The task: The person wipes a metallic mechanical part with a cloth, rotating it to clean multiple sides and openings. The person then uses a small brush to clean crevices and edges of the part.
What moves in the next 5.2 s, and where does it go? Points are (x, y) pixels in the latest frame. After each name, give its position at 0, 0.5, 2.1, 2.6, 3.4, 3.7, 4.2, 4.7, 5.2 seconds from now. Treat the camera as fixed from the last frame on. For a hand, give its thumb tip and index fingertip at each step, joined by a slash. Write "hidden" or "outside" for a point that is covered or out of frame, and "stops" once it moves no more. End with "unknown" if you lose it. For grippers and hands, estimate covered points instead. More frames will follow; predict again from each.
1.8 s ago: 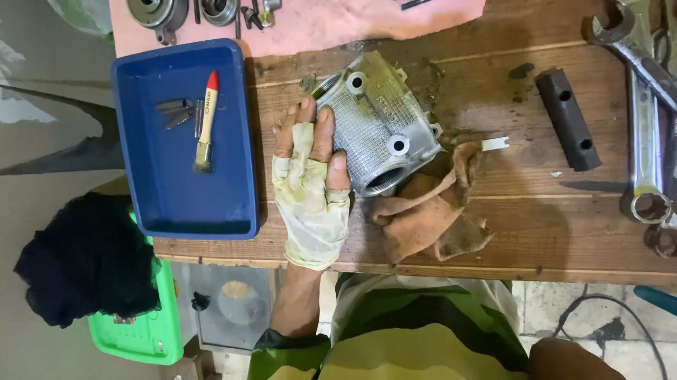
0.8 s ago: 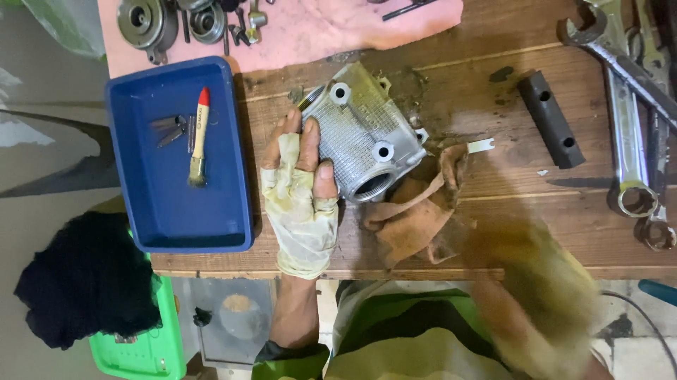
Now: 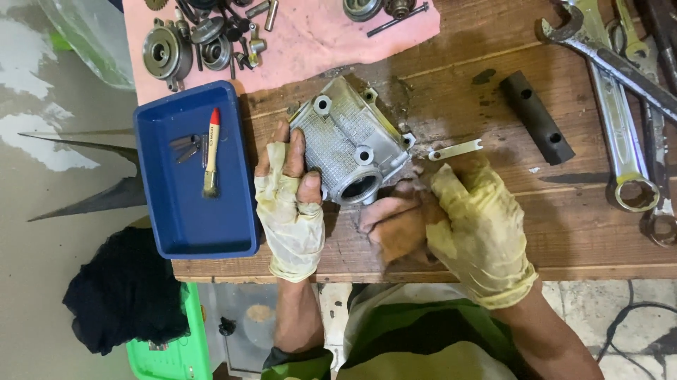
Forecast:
dirty pinkish-brown rag: (402, 222) (363, 226) (356, 228) (351, 220) (353, 221) (352, 221) (399, 228) (372, 213) (361, 232)
right hand: (433, 203)/(425, 173) (348, 221)/(357, 205) (356, 218)/(359, 199) (342, 207)/(344, 178) (362, 195)/(364, 163) (368, 200)/(370, 167) (416, 228)/(420, 196) (359, 221)/(365, 191) (361, 217)/(363, 201)

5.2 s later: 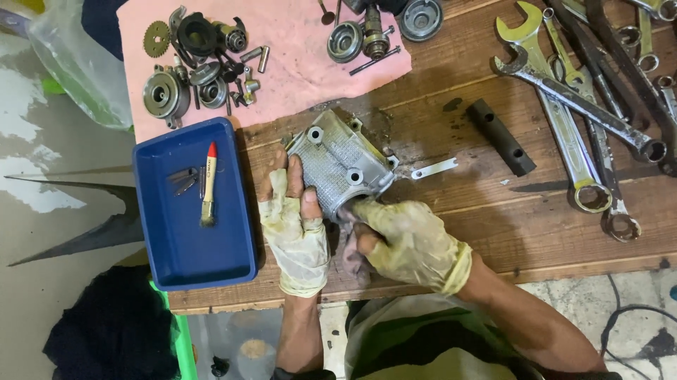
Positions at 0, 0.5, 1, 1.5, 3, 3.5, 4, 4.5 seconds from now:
dirty pinkish-brown rag: (358, 245) (353, 245) (348, 238) (351, 239) (370, 249) (384, 222) (384, 228) (404, 215)
right hand: (357, 232)/(357, 218) (349, 242)/(346, 215) (343, 237)/(341, 238) (356, 239)/(349, 234) (384, 252)/(372, 224) (377, 198)/(384, 189) (380, 194)/(405, 166) (397, 181)/(418, 154)

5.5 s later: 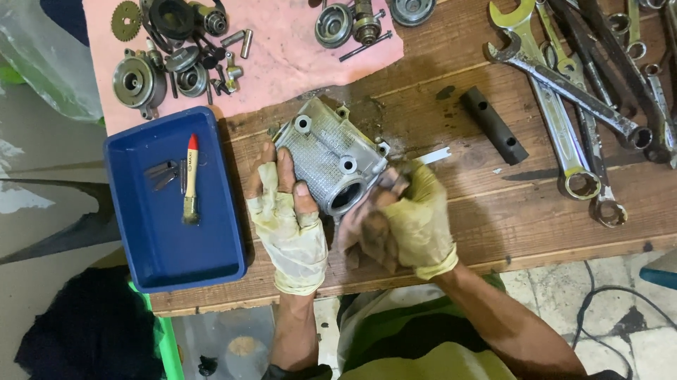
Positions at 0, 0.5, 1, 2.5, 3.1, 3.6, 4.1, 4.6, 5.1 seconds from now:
silver metal cylinder head: (329, 156) (330, 157) (330, 157) (314, 160) (311, 158) (315, 153) (315, 155) stops
dirty pinkish-brown rag: (373, 220) (409, 207) (420, 208) (362, 183) (363, 181) (364, 179) (376, 179) (363, 198) (368, 182)
left hand: (299, 186)/(283, 152) (302, 189)/(284, 154) (333, 216)/(281, 156) (356, 204)/(267, 166) stops
right hand: (378, 181)/(391, 164) (433, 147)/(459, 127) (429, 199)/(427, 186) (368, 212)/(359, 174) (366, 206)/(371, 200) (370, 219)/(344, 177) (359, 221)/(357, 175) (367, 216)/(364, 181) (361, 220)/(356, 184)

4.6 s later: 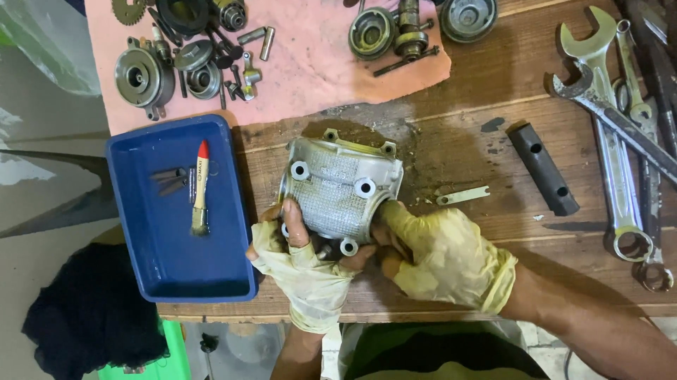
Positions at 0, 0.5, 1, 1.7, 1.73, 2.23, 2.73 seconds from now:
dirty pinkish-brown rag: (387, 234) (394, 218) (387, 241) (415, 275) (417, 278) (385, 236) (441, 220)
left hand: (375, 246)/(286, 205) (375, 245)/(285, 206) (376, 247)/(286, 206) (373, 247)/(283, 206) (372, 248)/(284, 206) (372, 252)/(283, 205) (361, 258)/(275, 212)
right hand: (390, 255)/(389, 215) (382, 258)/(381, 220) (389, 252)/(387, 222) (373, 250)/(375, 256) (377, 251)/(389, 254) (408, 255)/(394, 224) (430, 222)/(416, 191)

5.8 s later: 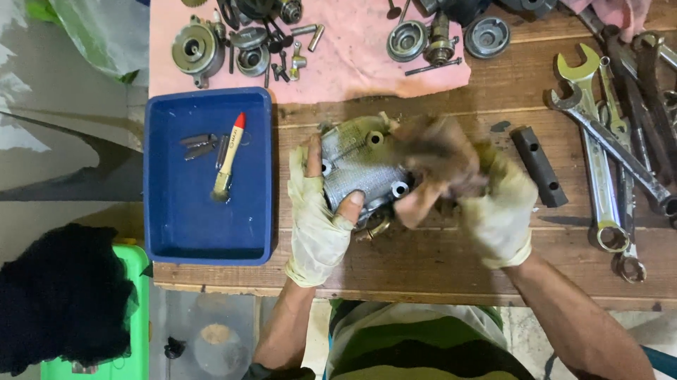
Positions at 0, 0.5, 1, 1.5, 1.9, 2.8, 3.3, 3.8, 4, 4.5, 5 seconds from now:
dirty pinkish-brown rag: (436, 167) (381, 178) (384, 184) (418, 187) (402, 182) (421, 186) (419, 175) (424, 176) (418, 174) (441, 168) (419, 175)
right hand: (470, 162)/(422, 150) (397, 189)/(384, 178) (408, 205)/(379, 173) (437, 198)/(427, 165) (434, 190)/(442, 143) (421, 168)/(437, 143) (408, 184)/(423, 162) (396, 217)/(415, 175) (396, 204)/(413, 171) (419, 158)/(428, 144) (398, 201)/(408, 166)

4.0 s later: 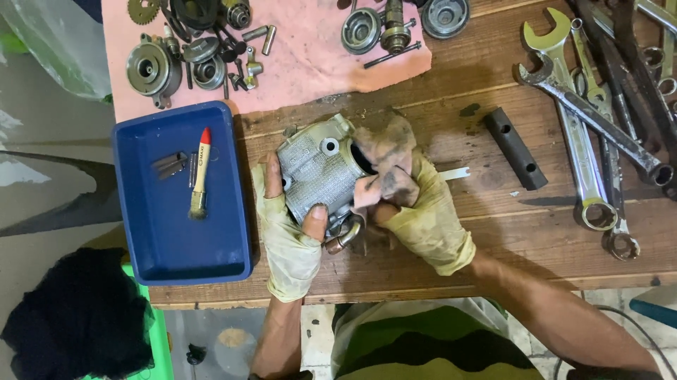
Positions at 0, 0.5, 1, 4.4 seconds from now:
dirty pinkish-brown rag: (385, 171) (399, 166) (383, 173) (383, 208)
left hand: (323, 204)/(273, 157) (322, 203)/(272, 157) (322, 203)/(271, 158) (331, 233)/(269, 166)
right hand: (366, 205)/(379, 169) (376, 158)/(383, 142) (365, 202)/(372, 165) (404, 188)/(393, 201)

